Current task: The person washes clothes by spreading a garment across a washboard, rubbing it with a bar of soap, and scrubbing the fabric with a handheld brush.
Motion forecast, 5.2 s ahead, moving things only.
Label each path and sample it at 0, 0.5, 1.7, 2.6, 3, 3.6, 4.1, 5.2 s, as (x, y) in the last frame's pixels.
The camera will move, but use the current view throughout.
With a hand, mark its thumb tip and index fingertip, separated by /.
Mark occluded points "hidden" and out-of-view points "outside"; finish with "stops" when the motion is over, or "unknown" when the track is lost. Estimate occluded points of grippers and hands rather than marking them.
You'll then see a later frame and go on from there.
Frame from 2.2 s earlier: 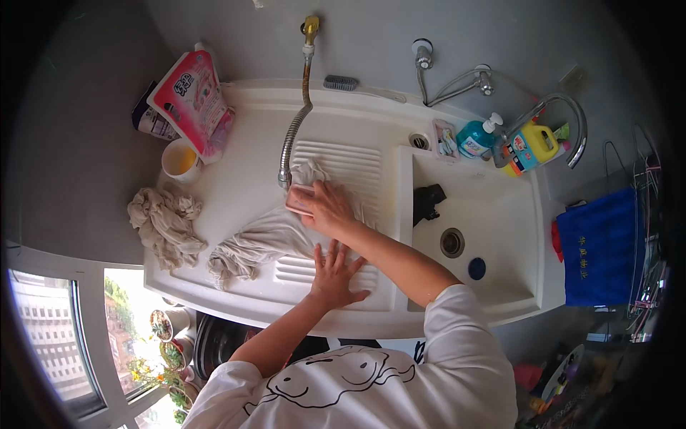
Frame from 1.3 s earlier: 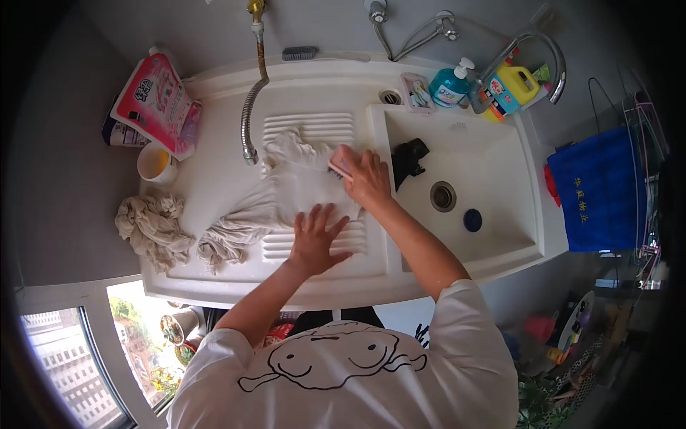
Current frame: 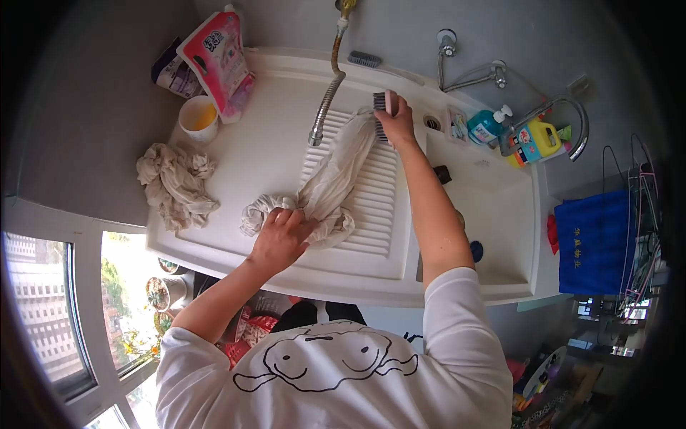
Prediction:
pink scrub brush with dark bristles: (384, 116) (357, 143) (329, 180) (320, 194) (377, 142) (305, 197) (346, 151) (310, 201)
wet off-white garment: (327, 188) (288, 179) (308, 173) (309, 168) (313, 178) (296, 170) (304, 173) hidden
left hand: (306, 244)/(314, 227) (314, 210)/(309, 191) (325, 249)/(317, 212) (324, 250)/(315, 214) (350, 236)/(342, 215) (315, 231)/(312, 209) (317, 230)/(314, 204) unknown
right hand: (377, 112)/(393, 97) (354, 143)/(367, 120) (328, 198)/(326, 162) (328, 197)/(326, 164) (374, 138)/(384, 127) (313, 214)/(296, 188) (352, 164)/(340, 145) (320, 211)/(300, 194)

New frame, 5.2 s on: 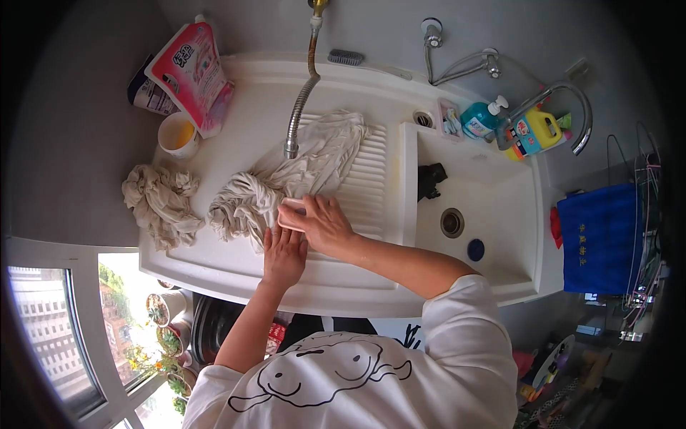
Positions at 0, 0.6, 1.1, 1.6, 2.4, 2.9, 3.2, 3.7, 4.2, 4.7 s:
pink scrub brush with dark bristles: (294, 214) (383, 130) (369, 136) (364, 142) (363, 127) (371, 252) (369, 225) (347, 221) (357, 242) (363, 241)
wet off-white garment: hidden (298, 176) (293, 185) (292, 185) (286, 181) (292, 210) (272, 208) (279, 216) (268, 217) (300, 230)
right hand: (306, 223)/(282, 208) (392, 137)/(383, 118) (378, 148)/(374, 122) (364, 154)/(374, 125) (356, 124)/(371, 112) (379, 268)/(375, 236) (368, 228)/(362, 212) (343, 225)/(347, 210) (358, 243)/(345, 231) (359, 249)/(376, 226)

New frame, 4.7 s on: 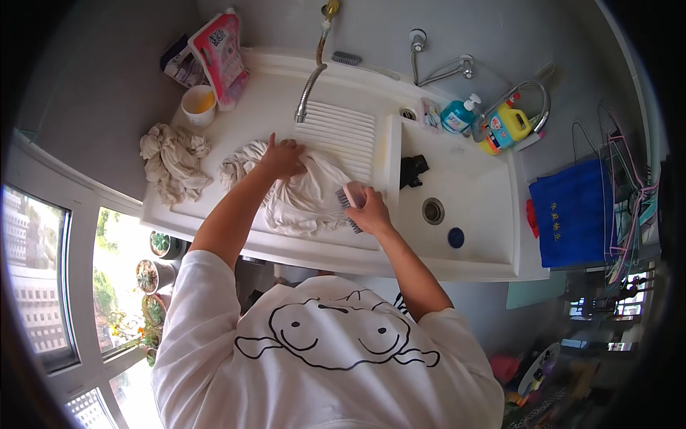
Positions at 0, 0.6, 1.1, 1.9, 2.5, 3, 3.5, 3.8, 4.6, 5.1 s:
pink scrub brush with dark bristles: (353, 204) (329, 188) (397, 161) (349, 101) (323, 100) (323, 104) (285, 148) (379, 112) (448, 134) (377, 175)
wet off-white garment: (298, 191) (268, 169) (343, 175) (340, 176) (314, 165) (319, 166) (329, 159) (319, 171) (359, 172) (342, 164)
left hand: (304, 164)/(304, 143) (242, 144)/(258, 139) (332, 238)/(334, 236) (309, 181)/(319, 180) (309, 211)/(302, 186) (290, 188)/(278, 184) (272, 194)/(266, 197) (267, 195)/(259, 200) (293, 169)/(285, 168) (306, 212)/(308, 200)
right hand: (349, 210)/(364, 192) (324, 187)/(314, 187) (393, 166)/(390, 168) (351, 108)/(347, 107) (327, 118)/(327, 100) (323, 122)/(324, 100) (288, 174)/(281, 146) (376, 124)/(385, 113) (445, 124)/(441, 125) (381, 162)/(376, 163)

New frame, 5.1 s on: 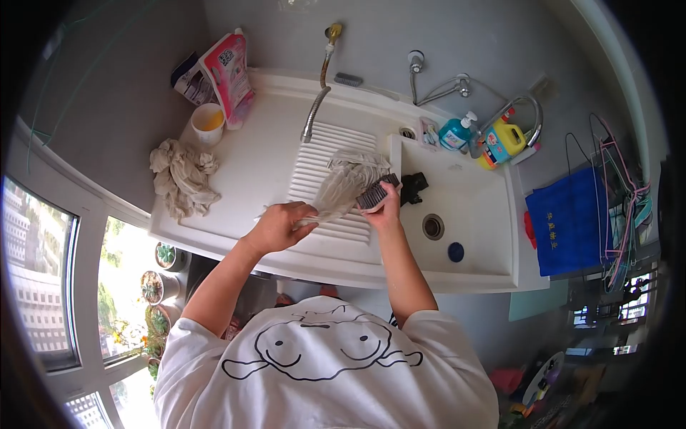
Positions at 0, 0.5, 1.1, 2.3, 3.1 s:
pink scrub brush with dark bristles: (378, 193) (395, 98) (312, 118) (329, 108) (241, 142)
wet off-white garment: (345, 182) (328, 176) (303, 187) hidden (311, 186)
left hand: (312, 228)/(313, 216) (287, 177)/(283, 166) (282, 219)/(265, 194) unknown
right hand: (381, 180)/(377, 181) (401, 90)/(397, 91) (316, 137)/(318, 116) (323, 120)/(327, 111) (330, 181)/(333, 167)

